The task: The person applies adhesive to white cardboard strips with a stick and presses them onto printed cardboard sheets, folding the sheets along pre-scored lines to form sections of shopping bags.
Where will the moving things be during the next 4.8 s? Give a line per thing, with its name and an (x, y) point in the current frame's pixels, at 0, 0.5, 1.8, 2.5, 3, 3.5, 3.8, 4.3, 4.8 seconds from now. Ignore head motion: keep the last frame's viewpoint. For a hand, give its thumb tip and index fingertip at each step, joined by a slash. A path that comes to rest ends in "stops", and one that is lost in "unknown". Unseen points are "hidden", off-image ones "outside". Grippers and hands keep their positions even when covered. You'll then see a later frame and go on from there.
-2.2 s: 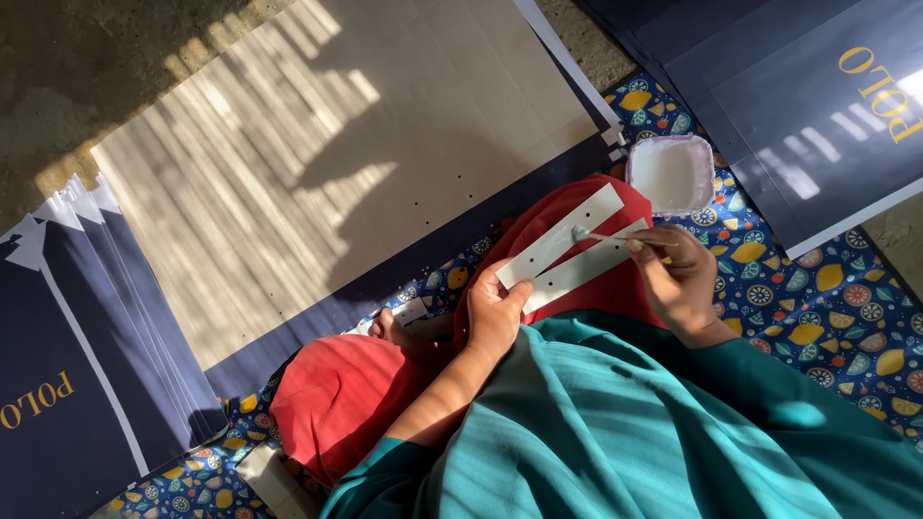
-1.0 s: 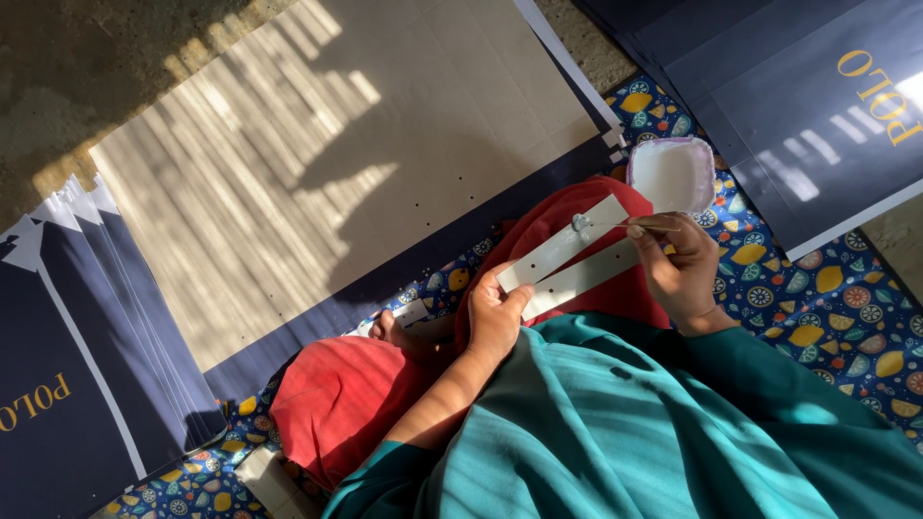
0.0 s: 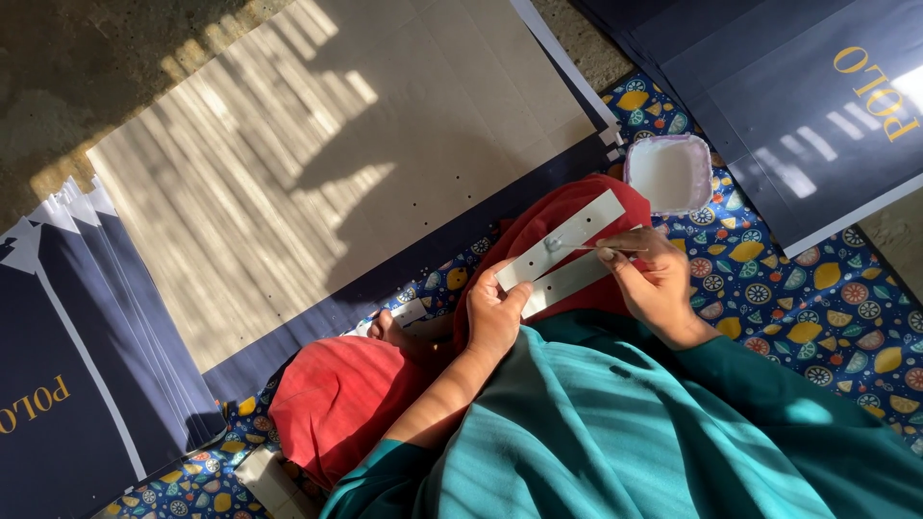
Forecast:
glue applicator stick: (594, 248) (629, 232) (609, 270) (590, 288) (617, 262) (627, 263) (592, 297) (637, 255) (606, 265)
right hand: (602, 250)/(597, 249) (639, 235)/(637, 233) (625, 285)/(618, 281) (593, 297)/(589, 297) (631, 270)/(628, 269) (643, 266)/(642, 267) (599, 299)/(594, 305) (648, 258)/(644, 256) (617, 268)/(617, 270)

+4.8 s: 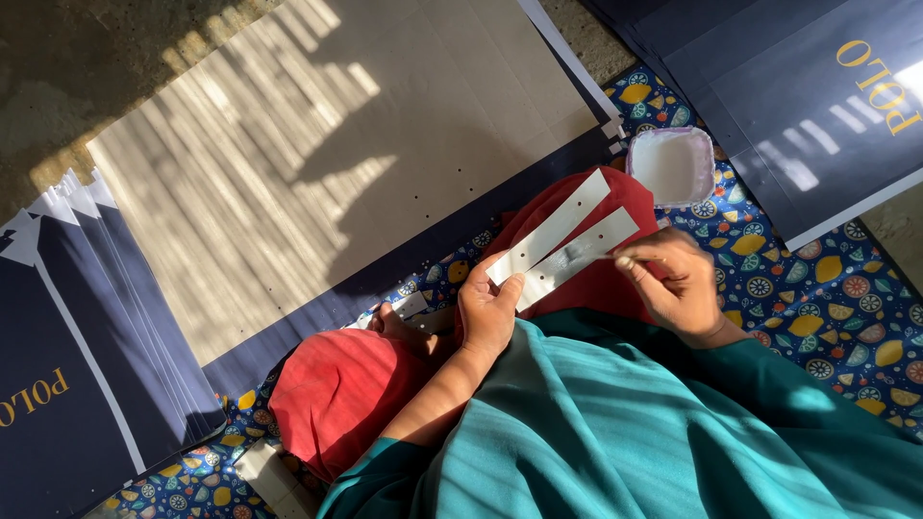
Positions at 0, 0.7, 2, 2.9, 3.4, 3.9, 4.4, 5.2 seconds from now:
glue applicator stick: (609, 257) (699, 207) hidden hidden hidden hidden hidden hidden
white cardboard strip with two holes: (549, 228) (478, 199) (358, 215) (449, 271) (453, 275) (465, 275) stops
white cardboard strip with two holes: (575, 257) (513, 215) (451, 176) (445, 197) stops
left hand: (526, 277)/(510, 255) (463, 266)/(451, 257) (347, 262)/(343, 266) (404, 254)/(408, 222) (410, 250)/(409, 220) (416, 247)/(414, 223) stops
right hand: (620, 259)/(619, 262) (708, 213)/(718, 205) (509, 154)/(504, 155) (493, 169)/(491, 169) (489, 172)/(489, 171) stops

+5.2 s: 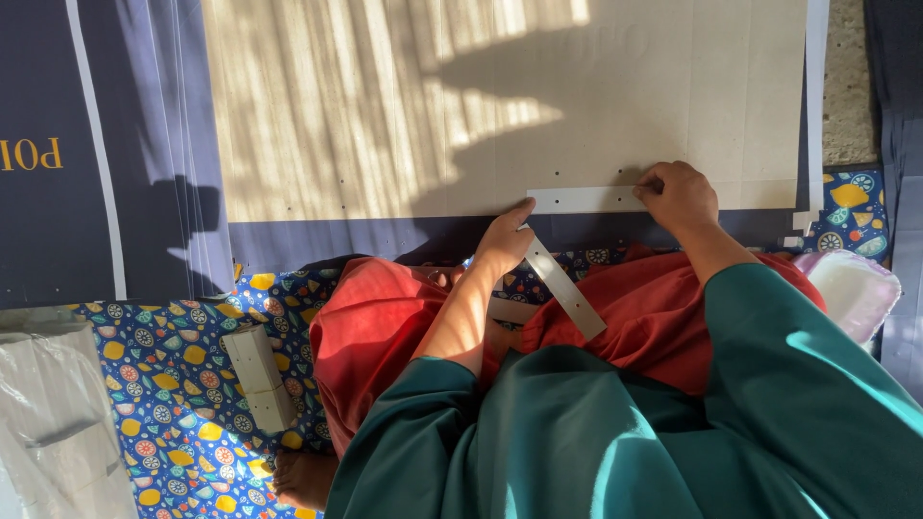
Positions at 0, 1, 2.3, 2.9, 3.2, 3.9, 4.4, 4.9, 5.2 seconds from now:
white cardboard strip with two holes: (562, 285) (567, 288) (467, 152) (440, 151) (456, 147) (384, 233) (395, 213) (390, 227) (390, 227)
white cardboard strip with two holes: (591, 199) (595, 199) (606, 188) (679, 183) (686, 172) stops
left hand: (527, 228)/(531, 197) (531, 233)/(534, 203) (420, 194)/(393, 168) (401, 193)/(387, 174) (406, 201)/(394, 189) (326, 237)/(331, 255) (356, 221)/(349, 222) (346, 230)/(342, 223) (343, 234)/(341, 226)
right hand: (640, 190)/(642, 185) (576, 223)/(558, 208) (570, 221)/(592, 194) (629, 178)/(641, 151) (494, 195)/(490, 176) (431, 220)/(435, 227) (440, 203)/(442, 191) (435, 219)/(433, 208) (434, 221)/(436, 208)

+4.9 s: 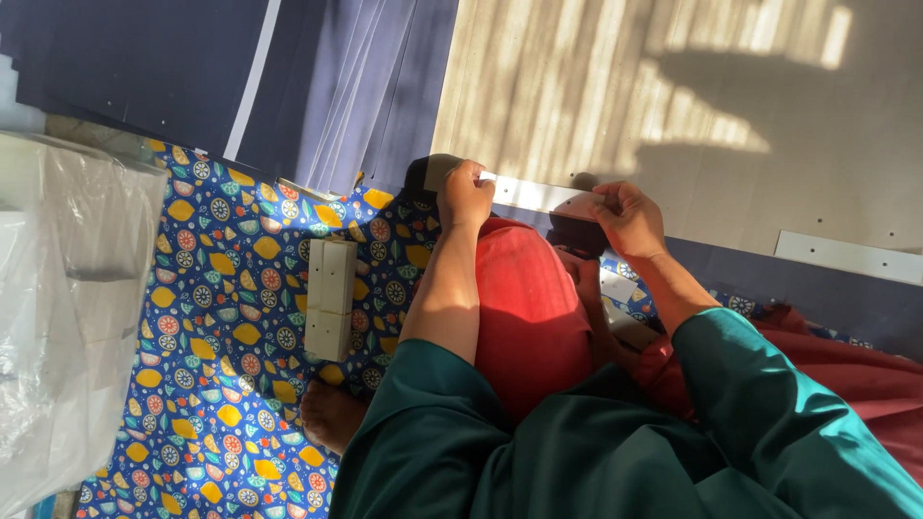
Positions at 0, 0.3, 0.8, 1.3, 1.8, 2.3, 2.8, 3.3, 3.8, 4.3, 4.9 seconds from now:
left hand: (489, 184)/(485, 176) (485, 186)/(483, 178) (487, 185)/(480, 178) (487, 185)/(480, 178) (488, 185)/(480, 179) (489, 184)/(472, 163) (489, 186)/(474, 168) (492, 186)/(477, 168) (493, 184)/(490, 180) (517, 193)/(494, 172) (518, 193)/(499, 173)
right hand: (596, 207)/(597, 195) (590, 209)/(595, 197) (587, 207)/(595, 195) (587, 210)/(594, 197) (584, 207)/(592, 194) (588, 210)/(592, 203) (587, 209)/(591, 203) (589, 211)/(591, 205) (591, 216)/(592, 211) (538, 216)/(534, 196) (602, 233)/(590, 210)

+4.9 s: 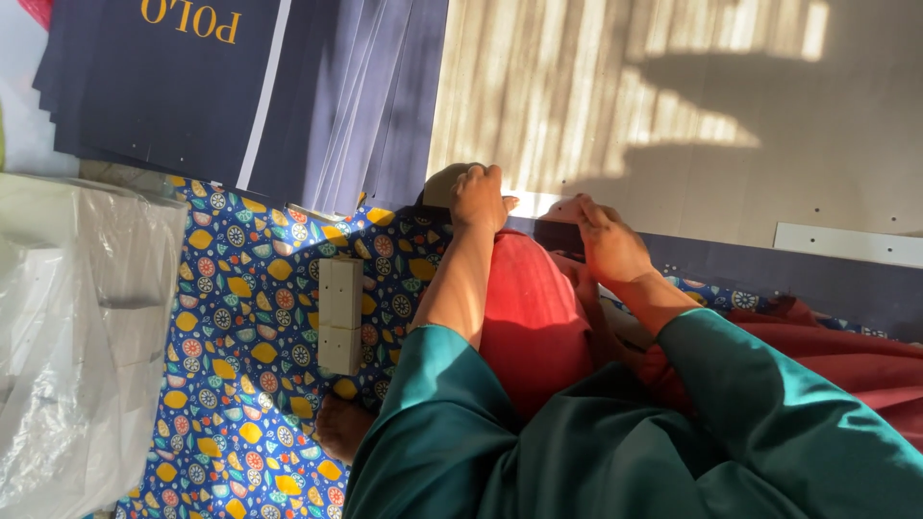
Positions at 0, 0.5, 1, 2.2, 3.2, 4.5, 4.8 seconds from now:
left hand: (515, 202)/(495, 183) (492, 210)/(499, 202) (492, 221)/(493, 199) (469, 218)/(481, 199) (478, 221)/(482, 197) (487, 210)/(503, 200) (484, 207)/(495, 194)

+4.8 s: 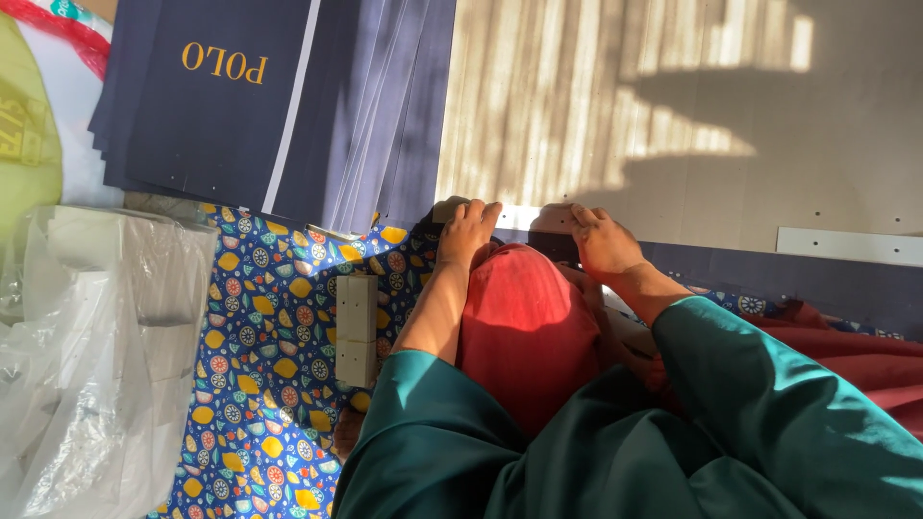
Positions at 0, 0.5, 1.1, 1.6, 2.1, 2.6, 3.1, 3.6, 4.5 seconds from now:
white cardboard strip with two holes: (852, 247) (852, 247) (852, 247) (852, 247) (843, 247) (891, 251) (886, 254) (894, 251) (899, 255)
left hand: (490, 222)/(501, 209) (494, 249)/(499, 212) (522, 217)/(482, 214) (540, 219)/(493, 212) (630, 231)/(633, 210) (778, 275)/(802, 252) (782, 294)/(790, 256) (772, 277)/(786, 245) (789, 299)/(799, 257)
right hand: (598, 242)/(586, 221) (590, 241)/(582, 222) (532, 247)/(521, 233) (578, 261)/(569, 233) (838, 263)/(830, 242) (827, 271)/(821, 240) (890, 268)/(880, 260) (852, 267)/(844, 260) outside

